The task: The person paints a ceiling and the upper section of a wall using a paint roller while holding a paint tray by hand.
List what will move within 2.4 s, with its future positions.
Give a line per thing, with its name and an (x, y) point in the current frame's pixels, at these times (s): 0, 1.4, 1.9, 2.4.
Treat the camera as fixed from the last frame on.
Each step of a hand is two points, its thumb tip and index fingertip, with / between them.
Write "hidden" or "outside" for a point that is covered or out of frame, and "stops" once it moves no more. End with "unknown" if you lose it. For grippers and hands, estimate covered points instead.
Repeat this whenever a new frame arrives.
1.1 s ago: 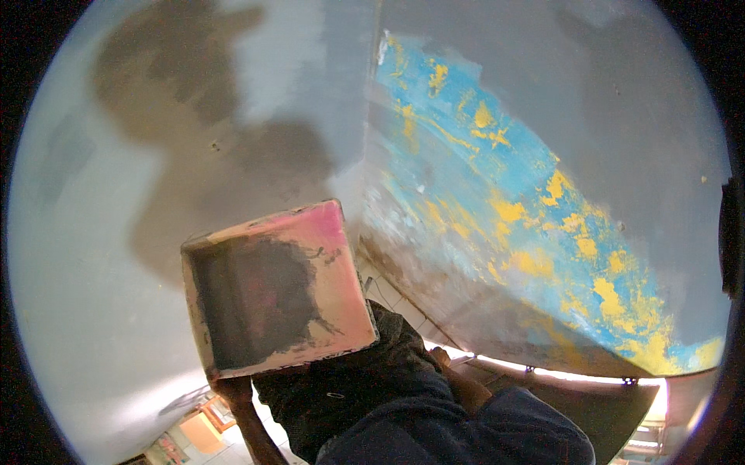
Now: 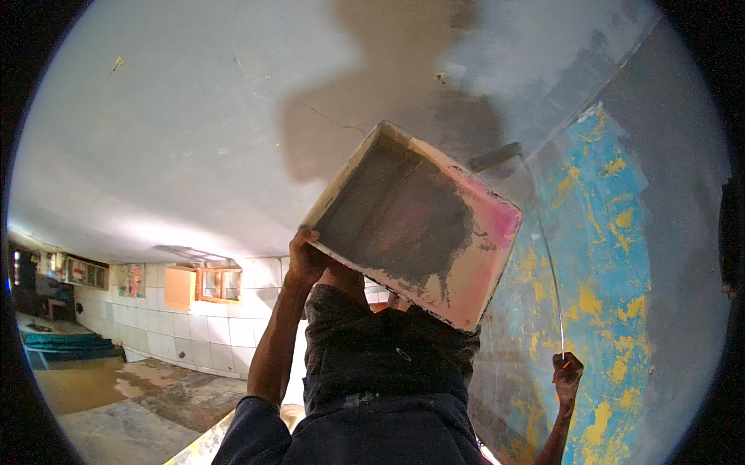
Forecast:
long-handled paint roller: (547, 253) (514, 266) (500, 250) (484, 244)
right hand: (557, 358)/(559, 366) (589, 330)/(592, 332) (573, 318)/(579, 322) (563, 300)/(568, 305)

